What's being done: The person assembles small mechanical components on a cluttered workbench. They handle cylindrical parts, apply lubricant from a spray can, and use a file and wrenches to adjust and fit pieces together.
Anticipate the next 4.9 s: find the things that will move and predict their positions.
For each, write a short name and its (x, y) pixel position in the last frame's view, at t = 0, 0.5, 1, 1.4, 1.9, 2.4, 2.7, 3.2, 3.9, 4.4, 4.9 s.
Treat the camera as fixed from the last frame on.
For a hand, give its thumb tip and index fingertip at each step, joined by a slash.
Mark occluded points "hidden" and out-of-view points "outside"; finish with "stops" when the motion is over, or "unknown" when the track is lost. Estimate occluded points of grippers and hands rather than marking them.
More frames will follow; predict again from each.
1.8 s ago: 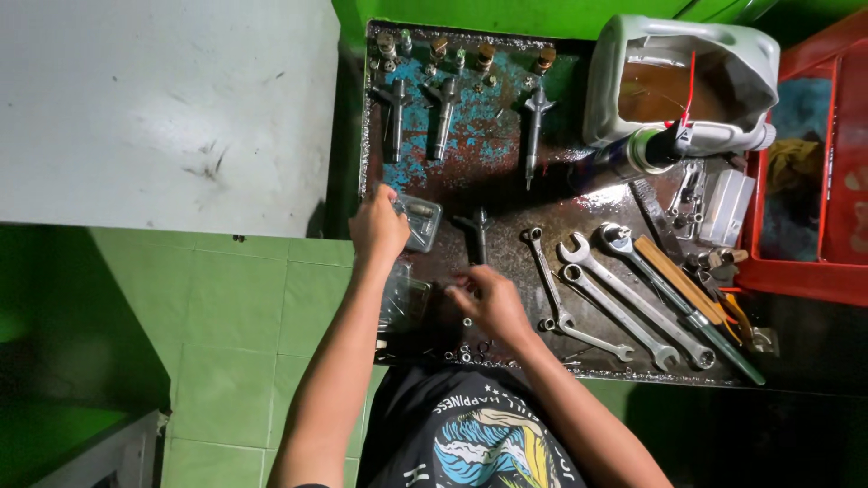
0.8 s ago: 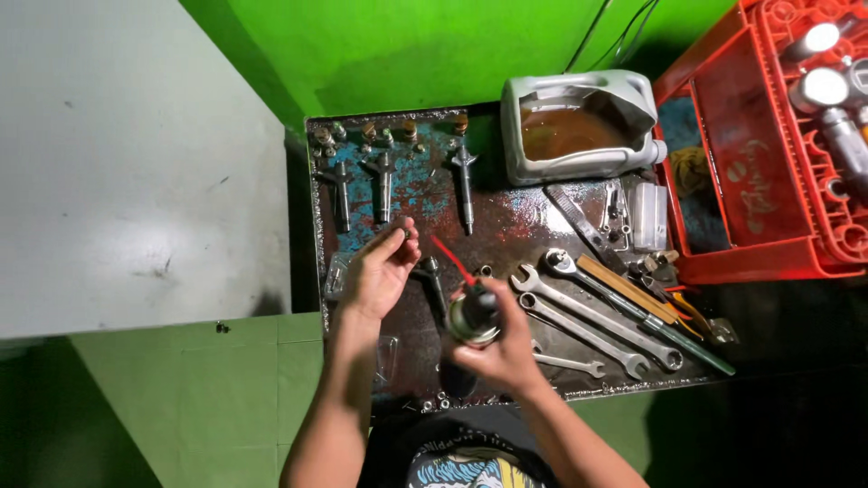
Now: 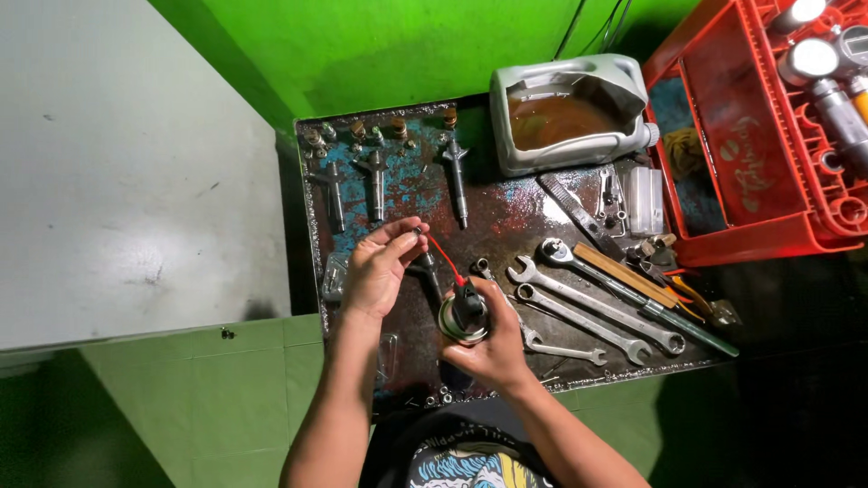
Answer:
spray can with red straw: (464, 323) (460, 324) (462, 327) (462, 327) (463, 327) (464, 328) (466, 328) (463, 340) (466, 341) stops
left hand: (415, 236)/(416, 219) (417, 238)/(419, 220) (415, 239)/(414, 231) (408, 236)/(409, 226) (416, 243)/(416, 222) (419, 245)/(420, 226) (418, 240)/(419, 226) (419, 244)/(401, 205) (420, 250)/(398, 209) stops
right hand: (441, 335)/(459, 285) (437, 338)/(453, 291) (441, 342)/(455, 293) (442, 344)/(455, 293) (439, 345)/(455, 294) (437, 343)/(457, 291) (441, 343)/(458, 293) (456, 350)/(459, 295) (465, 350)/(466, 291) stops

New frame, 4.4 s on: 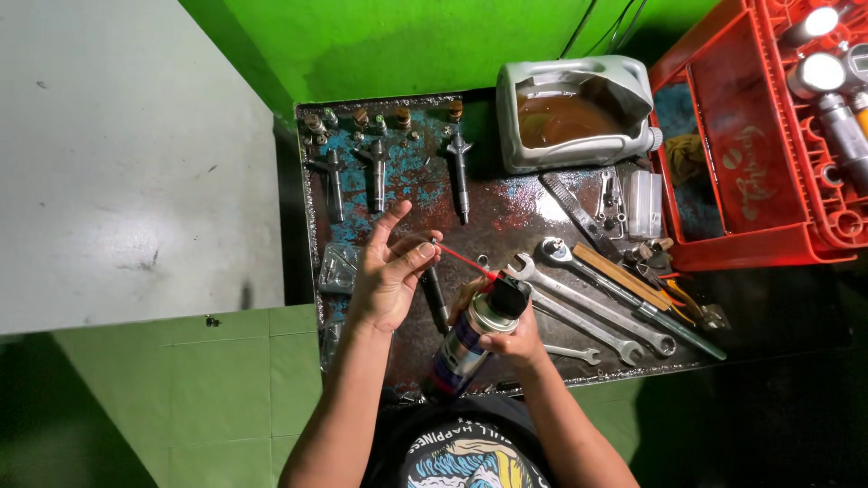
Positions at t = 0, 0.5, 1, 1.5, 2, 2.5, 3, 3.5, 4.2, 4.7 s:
spray can with red straw: (476, 335) (472, 338) (470, 340) (502, 291) (539, 183) stops
dark fuel injector body: (433, 290) (433, 290) (433, 290) (433, 290) (433, 290) (433, 290) (440, 292) (701, 220) (730, 154) (708, 178)
tiny metal valve piece: (434, 241) (434, 242) (434, 241) (423, 242) (443, 271) (504, 308) (606, 309) (690, 250) (704, 218) (727, 172)
left hand: (431, 249)/(407, 206) (432, 248)/(407, 206) (430, 248)/(407, 207) (422, 251)/(386, 207) (444, 272)/(433, 237) (491, 322)/(486, 283) (448, 289)/(430, 282) (681, 257)/(676, 231) (696, 213)/(691, 188) (691, 239)/(653, 192)
right hand: (476, 346)/(475, 289) (473, 349)/(472, 292) (471, 352)/(471, 296) (491, 288)/(510, 246) (517, 196)/(585, 178) (499, 313)/(503, 307) (610, 310)/(605, 299) (701, 250)/(688, 240) (712, 219)/(704, 210) (727, 192)/(748, 168)

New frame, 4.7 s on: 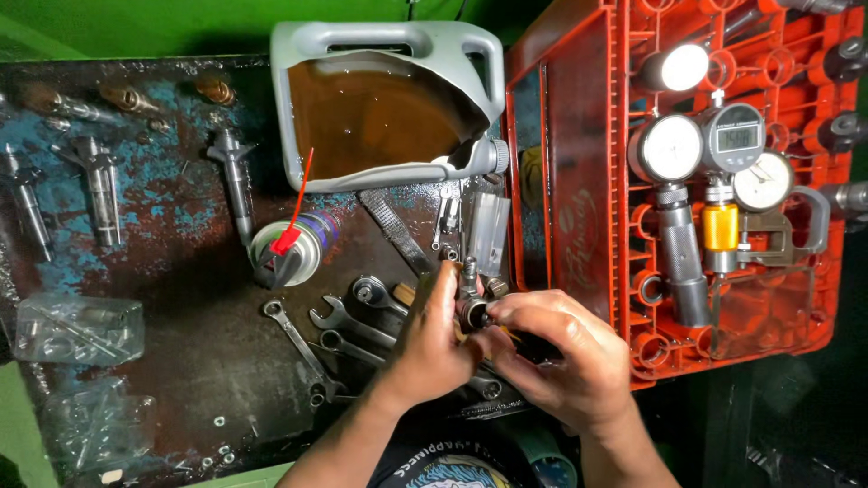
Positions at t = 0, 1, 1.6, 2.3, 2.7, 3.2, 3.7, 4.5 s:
dark fuel injector body: (472, 305) (477, 314) (485, 348) (494, 378) (500, 397) (495, 423) outside outside
left hand: (485, 332)/(448, 264) (488, 330)/(482, 305) (489, 348)/(483, 310) (501, 363)/(492, 332) (504, 374)/(493, 340) (491, 407)/(484, 376) (448, 435)/(436, 409) outside
right hand: (484, 340)/(508, 319) (527, 345)/(556, 339) (494, 375)/(496, 349) (500, 392)/(498, 372) (509, 410)/(505, 389) (528, 428)/(511, 416) (469, 464)/outside (155, 136)/(154, 107)

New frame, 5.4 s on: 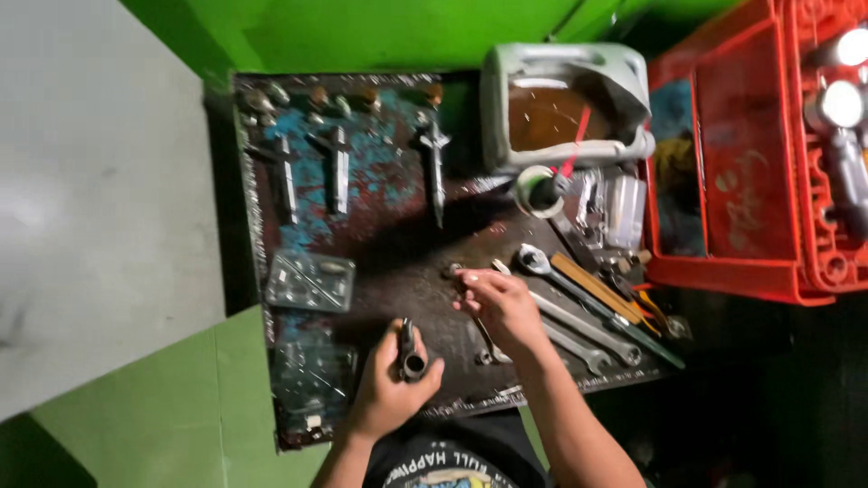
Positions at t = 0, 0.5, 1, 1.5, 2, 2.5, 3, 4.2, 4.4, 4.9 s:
dark fuel injector body: (410, 358) (529, 339) (533, 347) (476, 377) (386, 379) (370, 364) (378, 361) (384, 363) stops
wooden-handled wire brush: (594, 287) (594, 287) (585, 284) (482, 304) (426, 365) (417, 355) (412, 362) (414, 365) (417, 359) (419, 359)
small round metal cylinder part: (461, 277) (588, 312) (543, 321) (501, 330) (461, 339) (460, 322) hidden (424, 350) (428, 354) (437, 362)
left hand: (441, 360)/(419, 353) (559, 338)/(544, 338) (556, 345)/(544, 348) (485, 392)/(472, 367) (395, 393)/(383, 380) (386, 377)/(370, 373) (387, 374)/(373, 363) (391, 375)/(377, 362) stops
right hand: (468, 281)/(458, 276) (588, 312)/(577, 305) (597, 313)/(610, 309) (467, 333)/(481, 339) (474, 350)/(463, 327) (459, 330)/(459, 315) (429, 355)/(425, 342) (428, 354)/(425, 345) (446, 335)/(445, 329) (444, 340)/(443, 330)

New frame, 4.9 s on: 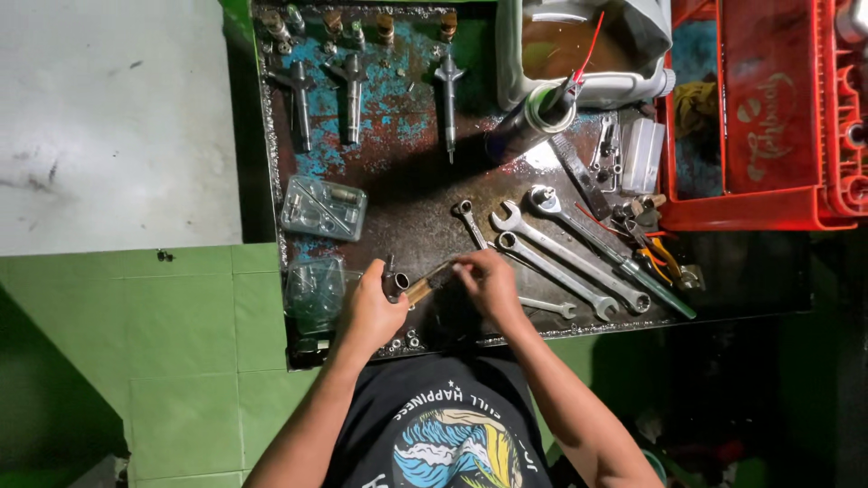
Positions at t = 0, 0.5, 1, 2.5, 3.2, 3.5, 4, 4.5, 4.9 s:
small round metal cylinder part: (445, 290) (454, 297) hidden hidden (465, 294) hidden hidden hidden (433, 286)
right hand: (454, 270)/(453, 261) (463, 295)/(455, 285) (456, 266)/(457, 257) (451, 270)/(450, 264) (476, 294)/(460, 283) (446, 270)/(450, 265) (455, 267)/(459, 260) (457, 266)/(460, 260) (434, 288)/(437, 279)

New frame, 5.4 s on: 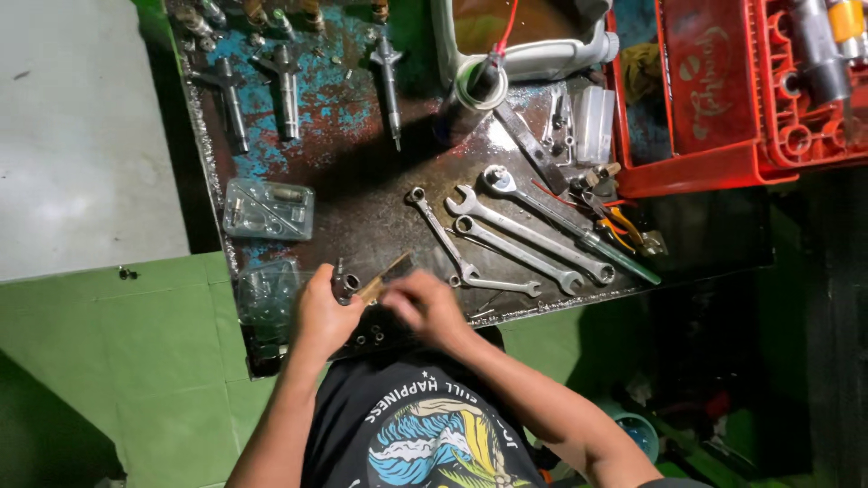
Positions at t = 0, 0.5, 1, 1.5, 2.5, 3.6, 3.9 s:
dark fuel injector body: (346, 283) (413, 267) (505, 219) (553, 246) (722, 282) (706, 277) (704, 279)
wooden-handled wire brush: (384, 278) (467, 255) (523, 192) (532, 194) stops
small round metal cylinder part: (450, 272) (519, 263) (629, 255) hidden hidden (686, 198) hidden
left hand: (355, 297)/(342, 289) (442, 270)/(431, 267) (519, 221)/(505, 222) (561, 242)/(543, 235) (724, 283)/(710, 269) (704, 285)/(692, 260) (701, 290)/(688, 260)
right hand: (382, 300)/(383, 288) (530, 271)/(519, 252) (639, 255)/(631, 253) (748, 245)/(749, 232) (677, 209)/(681, 206) (682, 205)/(687, 187) (676, 209)/(680, 206)

